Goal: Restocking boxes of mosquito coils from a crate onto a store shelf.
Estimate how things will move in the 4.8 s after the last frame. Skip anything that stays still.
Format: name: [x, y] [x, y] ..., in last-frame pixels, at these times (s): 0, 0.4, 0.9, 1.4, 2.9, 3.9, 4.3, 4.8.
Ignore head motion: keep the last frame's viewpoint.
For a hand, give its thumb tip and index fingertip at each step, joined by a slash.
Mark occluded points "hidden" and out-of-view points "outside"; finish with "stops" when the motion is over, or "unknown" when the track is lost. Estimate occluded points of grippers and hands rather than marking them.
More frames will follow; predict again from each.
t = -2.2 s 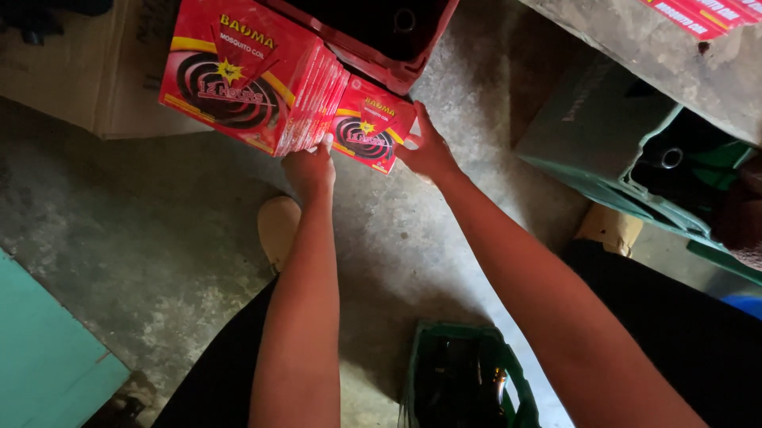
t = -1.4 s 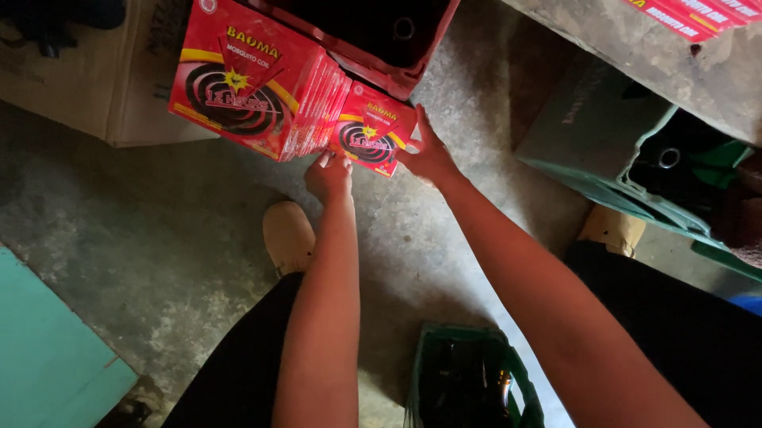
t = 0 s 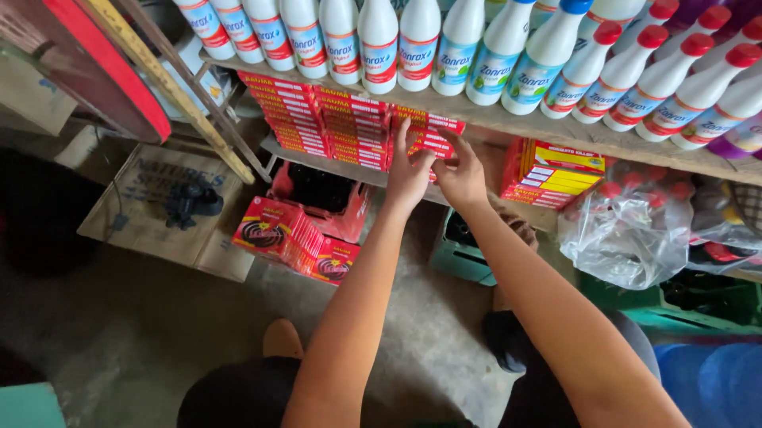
red mosquito coil box: [429, 120] [430, 119] [436, 120] [405, 202] [342, 261] [346, 275] stops
red mosquito coil box: hidden hidden hidden hidden hidden [435, 143] [450, 174] [394, 230]
left hand: [431, 149]/[405, 114] [428, 144]/[405, 106] [436, 128]/[394, 104] [383, 215]/[358, 206] [334, 278]/[323, 282] [402, 181]/[398, 166] [411, 186]/[392, 173] [375, 229]/[358, 231]
right hand: [440, 163]/[440, 132] [464, 131]/[469, 118] [473, 118]/[489, 108] [413, 234]/[434, 211] [361, 276]/[373, 254] [458, 155]/[470, 144] [473, 182]/[485, 167] [423, 229]/[435, 212]

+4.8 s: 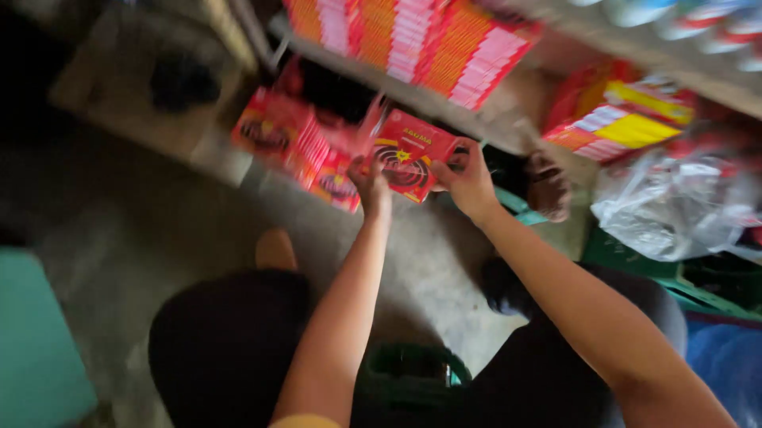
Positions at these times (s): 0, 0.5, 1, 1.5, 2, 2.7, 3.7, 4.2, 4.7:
red mosquito coil box: [408, 156] [346, 194] [338, 181] [337, 191] [337, 191] [337, 191] [337, 191] hidden hidden
red mosquito coil box: hidden hidden hidden hidden [471, 42] [476, 62] [414, 195] [358, 191] [348, 193]
left hand: [383, 154]/[362, 155] [343, 208]/[322, 215] [337, 209]/[319, 208] [327, 213]/[320, 216] [376, 116]/[374, 112] [467, 100]/[470, 43] [377, 206]/[381, 203] [355, 216]/[335, 209] [346, 220]/[332, 219]
right hand: [438, 162]/[454, 144] [374, 201]/[386, 187] [363, 195]/[378, 180] [370, 202]/[384, 181] [471, 114]/[486, 90] [483, 118]/[510, 67] [425, 206]/[433, 194] [379, 198]/[384, 195] [369, 203]/[373, 197]

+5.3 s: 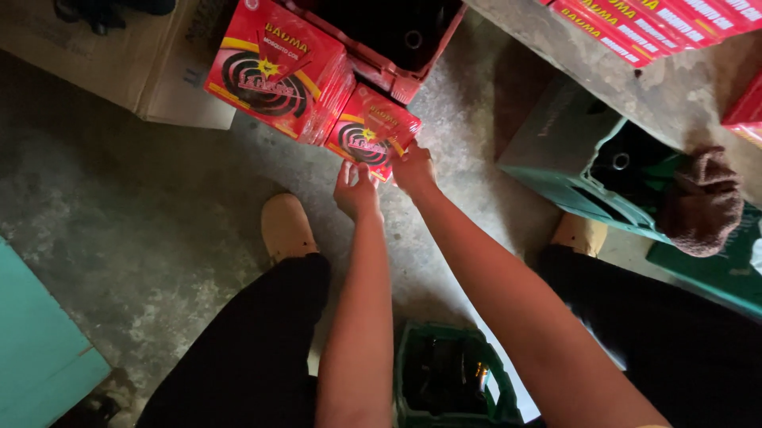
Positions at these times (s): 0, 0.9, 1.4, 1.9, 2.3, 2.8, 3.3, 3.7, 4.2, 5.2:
red mosquito coil box: [374, 132] [401, 172] [401, 172] [401, 172] [401, 172] hidden hidden hidden hidden hidden
red mosquito coil box: outside outside outside outside [449, 156] [377, 122] [371, 116] [368, 120] [368, 127] [368, 127]
left hand: [361, 163]/[344, 160] [742, 49]/outside [750, 81]/outside [655, 129]/[541, 89] [392, 157]/[377, 153] [353, 148]/[331, 139] [351, 137]/[334, 132] [344, 146]/[330, 143] [349, 155]/[339, 150] [630, 73]/outside
right hand: [387, 151]/[398, 151] outside outside [703, 189]/[704, 122] [446, 170]/[456, 156] [392, 148]/[412, 131] [385, 144]/[411, 123] [381, 146]/[407, 126] [430, 165]/[448, 133] [725, 32]/[738, 6]

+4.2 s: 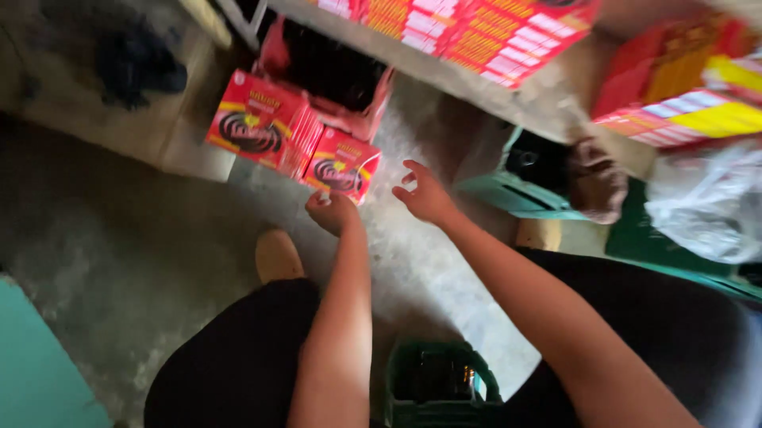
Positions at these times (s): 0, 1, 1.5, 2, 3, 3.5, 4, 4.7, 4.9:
red mosquito coil box: outside outside [522, 129] [363, 168] [348, 156] [338, 170] stops
red mosquito coil box: hidden hidden outside outside outside outside [540, 43] [511, 132] [441, 162]
left hand: [330, 194]/[322, 192] [501, 98]/[535, 38] [475, 149]/[446, 135] [344, 171]/[325, 181] [332, 175]/[319, 181] [372, 141]/[369, 137] [508, 80]/[498, 28] [468, 139]/[445, 121] [406, 160]/[385, 151]
right hand: [395, 191]/[407, 166] [551, 66]/[553, 50] [510, 153]/[515, 134] [386, 192]/[398, 168] [370, 181]/[390, 156] [485, 107]/[487, 102] [568, 94]/[591, 66] [564, 93]/[556, 94] [493, 141]/[495, 136]

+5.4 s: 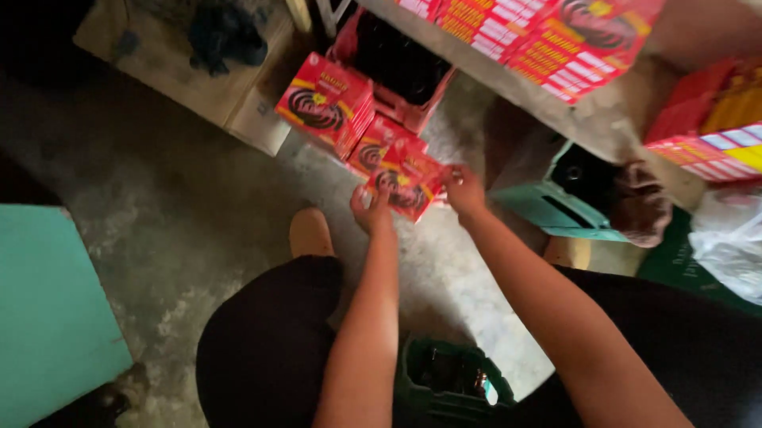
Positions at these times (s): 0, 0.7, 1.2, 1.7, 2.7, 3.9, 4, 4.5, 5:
red mosquito coil box: [406, 181] [388, 146] [386, 162] [386, 162] [386, 162] hidden hidden hidden hidden
red mosquito coil box: [601, 21] [601, 21] [601, 21] [601, 21] [570, 134] [393, 144] stops
left hand: [383, 187]/[359, 188] [396, 183]/[366, 169] [388, 180]/[372, 164] [545, 113]/[607, 48] [533, 146]/[479, 128] [399, 179]/[368, 166] [398, 179]/[369, 167] [397, 183]/[369, 174] [483, 138]/[489, 91]
right hand: [446, 171]/[446, 171] [419, 147]/[426, 138] [483, 166]/[485, 151] [587, 108]/[627, 77] [589, 143]/[615, 113] [435, 149]/[440, 134] [432, 147]/[437, 132] [428, 159]/[442, 137] [620, 78]/[627, 70]

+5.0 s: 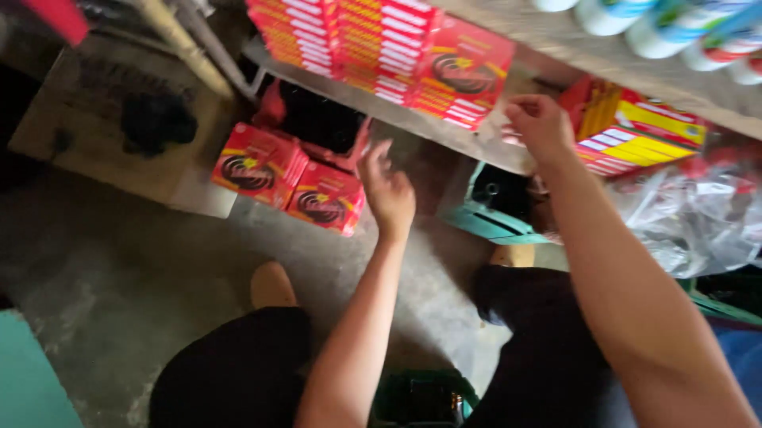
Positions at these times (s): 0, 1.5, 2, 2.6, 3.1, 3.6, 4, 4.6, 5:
red mosquito coil box: [468, 63] [427, 182] [340, 198] [337, 193] [328, 204] stops
red mosquito coil box: hidden [469, 75] [469, 75] [469, 75] [469, 75] [469, 75] [459, 93] [446, 149] [372, 195]
left hand: [396, 179]/[387, 141] [406, 197]/[372, 189] [337, 219]/[310, 218] [337, 214]/[308, 215] [336, 221]/[317, 220] [452, 141]/[451, 93] [470, 138]/[461, 121] [427, 174]/[392, 164] [352, 215]/[329, 212]
right hand: [506, 106]/[512, 98] [465, 182]/[468, 162] [381, 191]/[382, 180] [372, 188]/[379, 177] [419, 173]/[413, 159] [485, 112]/[507, 103] [496, 89]/[491, 105] [481, 165]/[494, 124] [403, 199]/[407, 177]

